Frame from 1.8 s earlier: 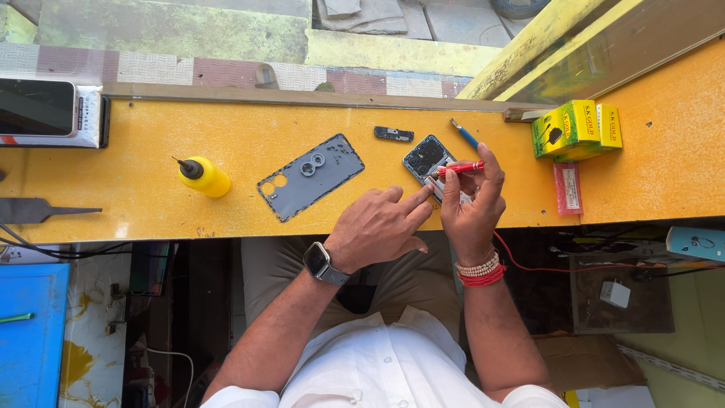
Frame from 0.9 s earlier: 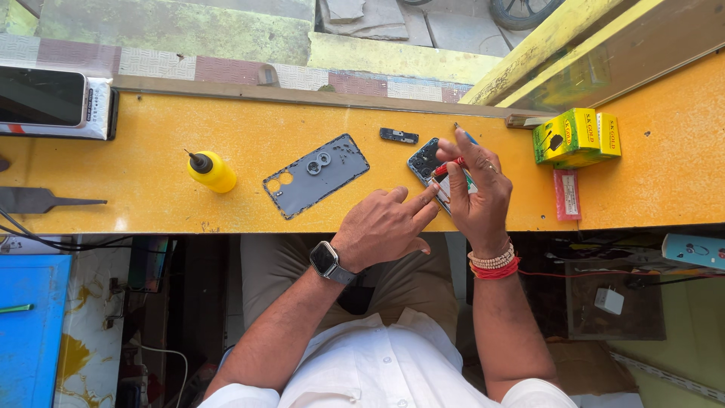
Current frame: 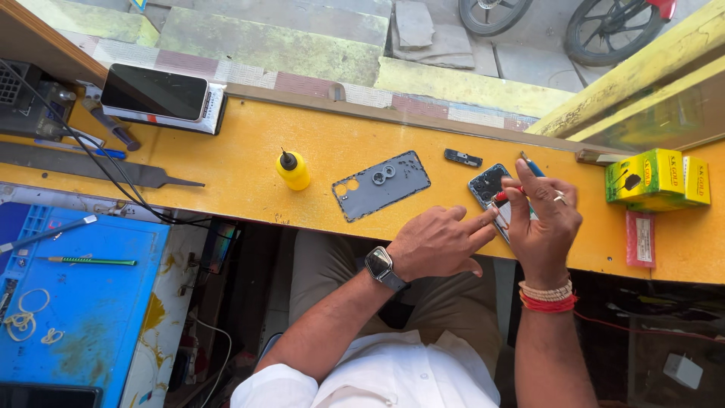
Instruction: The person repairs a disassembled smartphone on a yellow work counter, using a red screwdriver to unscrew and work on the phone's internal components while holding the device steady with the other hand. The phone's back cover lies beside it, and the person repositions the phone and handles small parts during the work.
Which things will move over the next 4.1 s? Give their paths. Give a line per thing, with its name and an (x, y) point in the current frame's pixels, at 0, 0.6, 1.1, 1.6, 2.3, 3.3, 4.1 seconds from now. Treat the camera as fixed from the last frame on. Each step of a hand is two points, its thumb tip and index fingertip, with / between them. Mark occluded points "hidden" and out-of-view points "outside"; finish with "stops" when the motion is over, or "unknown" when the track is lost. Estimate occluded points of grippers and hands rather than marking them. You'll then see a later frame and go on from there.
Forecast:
red precision screwdriver: (501, 197) (502, 195) (508, 188) (515, 186) (495, 189) (502, 186) (494, 186)
gray phone back cover: (381, 186) (381, 186) (381, 186) (383, 182) (430, 190) (424, 191) (419, 191)
left hand: (476, 275)/(487, 226) (476, 273)/(487, 228) (475, 275)/(484, 230) (395, 205)/(381, 157) (438, 216)/(440, 169) (438, 240)/(440, 191) (434, 243)/(439, 198)
right hand: (504, 186)/(520, 162) (499, 186)/(517, 157) (495, 191)/(511, 161) (494, 186)/(543, 159) (479, 189)/(521, 166) (486, 183)/(529, 164) (479, 185)/(516, 163)

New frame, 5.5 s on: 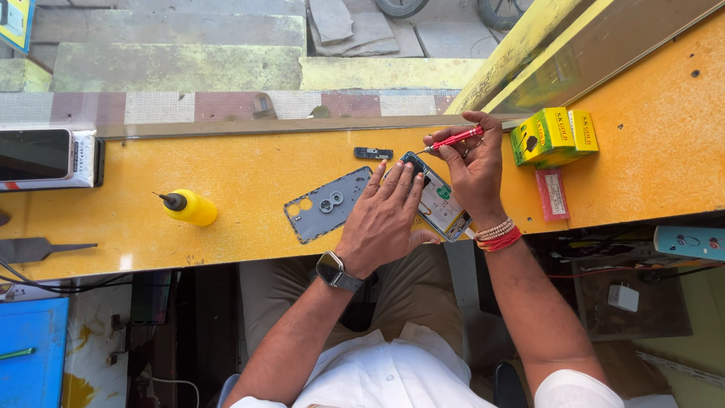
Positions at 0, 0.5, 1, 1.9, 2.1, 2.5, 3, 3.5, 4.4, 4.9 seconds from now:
red precision screwdriver: (453, 139) (450, 138) (451, 140) (417, 149) (419, 146) (416, 145) (423, 135) (404, 157) (426, 156) (465, 149)
opened smartphone body: (434, 198) (433, 197) (433, 197) (429, 201) (424, 198) (423, 197) (423, 196) (416, 197) (416, 191) (425, 196)
left hand: (441, 239)/(416, 172) (441, 239)/(414, 172) (440, 238)/(414, 173) (439, 240)/(413, 176) (440, 259)/(432, 196) (426, 262)/(438, 201) (424, 255)/(441, 205) (424, 258)/(433, 220) (422, 256)/(435, 208) (421, 257)/(440, 202)
right hand: (441, 144)/(462, 113) (437, 142)/(459, 113) (439, 142)/(459, 110) (418, 141)/(424, 103) (421, 135)/(424, 102) (421, 135)/(423, 104) (410, 140)/(420, 107) (395, 166)/(410, 130) (412, 163)/(438, 128) (445, 149)/(481, 119)

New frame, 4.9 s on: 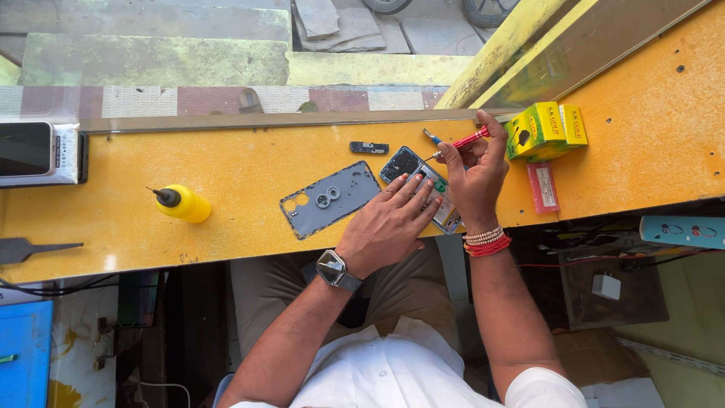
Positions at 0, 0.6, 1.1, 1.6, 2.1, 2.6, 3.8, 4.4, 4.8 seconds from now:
red precision screwdriver: (462, 143) (458, 145) (458, 142) (454, 143) (457, 145) (457, 144) (452, 144) (438, 148) (444, 150)
left hand: (420, 250)/(438, 195) (428, 258)/(433, 189) (443, 252)/(412, 177) (442, 251)/(413, 175) (444, 243)/(415, 180) (444, 242)/(417, 181) (445, 243)/(417, 180) (443, 246)/(421, 185) (442, 246)/(421, 184)
right hand: (443, 143)/(478, 113) (440, 145)/(476, 116) (438, 145)/(476, 112) (436, 144)/(472, 112) (438, 144)/(474, 112) (437, 145)/(475, 114) (433, 146)/(471, 114) (425, 154)/(447, 122) (432, 150)/(456, 121)

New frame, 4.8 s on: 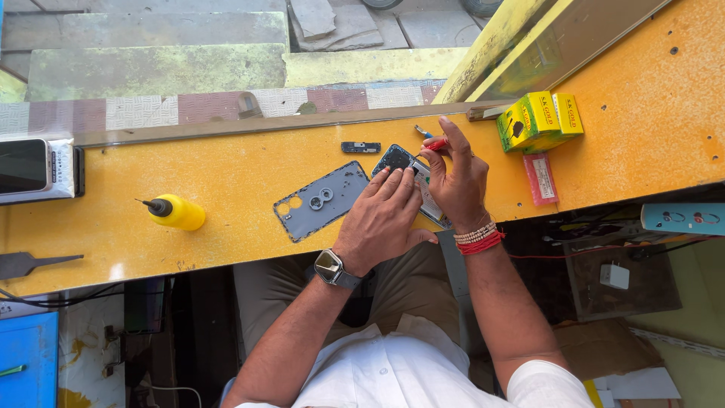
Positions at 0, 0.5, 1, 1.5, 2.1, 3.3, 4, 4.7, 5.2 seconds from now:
red precision screwdriver: (435, 146) (434, 146) (429, 142) (431, 143) (421, 143) (421, 148) (348, 175) (382, 161) (413, 155)
left hand: (438, 243)/(415, 182) (438, 244)/(415, 181) (438, 248)/(420, 187) (423, 242)/(429, 202) (423, 229)/(435, 206) (425, 229)/(434, 205) (424, 238)/(435, 216) (422, 233)/(431, 221) (419, 230)/(427, 211)
right hand: (424, 147)/(445, 116) (422, 148)/(444, 118) (419, 144)/(432, 109) (412, 147)/(427, 107) (417, 140)/(425, 103) (416, 139)/(426, 106) (344, 188)/(338, 148) (374, 170)/(386, 129) (401, 161)/(423, 124)

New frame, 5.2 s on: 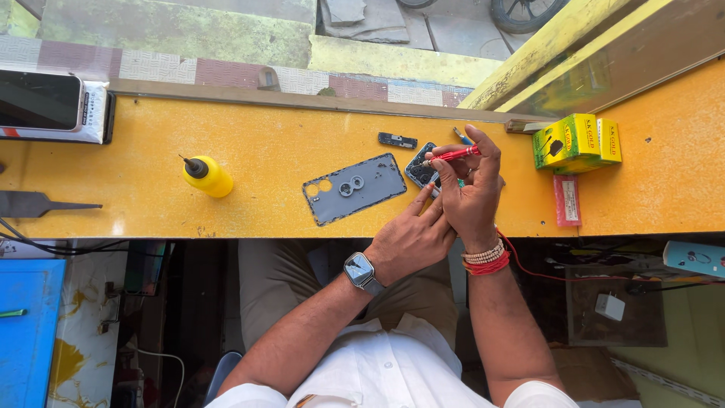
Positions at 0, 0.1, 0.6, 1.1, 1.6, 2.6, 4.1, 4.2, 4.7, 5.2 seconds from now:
red precision screwdriver: (452, 155) (451, 156) (447, 156) (434, 158) (431, 154) (431, 154) (470, 153) (475, 157) (476, 163) (476, 164)
right hand: (437, 159)/(469, 126) (436, 160)/(468, 127) (432, 161)/(460, 128) (430, 161)/(446, 124) (414, 157)/(428, 122) (415, 156)/(428, 122) (451, 157)/(487, 128) (456, 159)/(494, 133) (458, 165)/(493, 140) (458, 166)/(493, 141)

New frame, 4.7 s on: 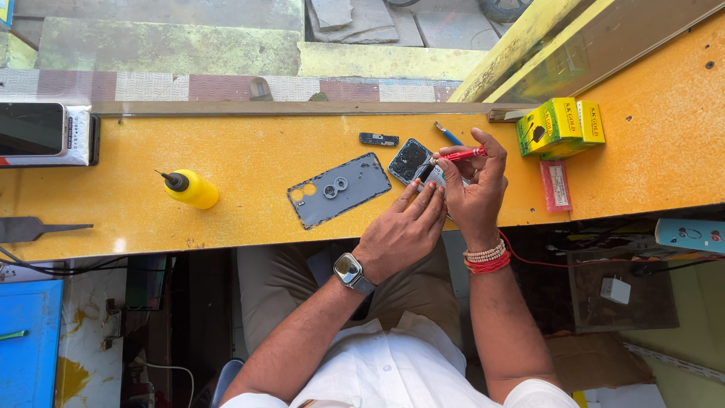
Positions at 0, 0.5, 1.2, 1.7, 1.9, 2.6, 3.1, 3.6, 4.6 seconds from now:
red precision screwdriver: (460, 155) (460, 156) (443, 155) (447, 152) (450, 156) (444, 150) (436, 147) (402, 137) (447, 142)
right hand: (442, 159)/(474, 131) (443, 160)/(474, 132) (436, 156)/(455, 119) (430, 156)/(450, 119) (433, 150)/(450, 117) (435, 149)/(452, 113) (423, 153)/(448, 106) (390, 146)/(406, 105) (432, 145)/(469, 110)

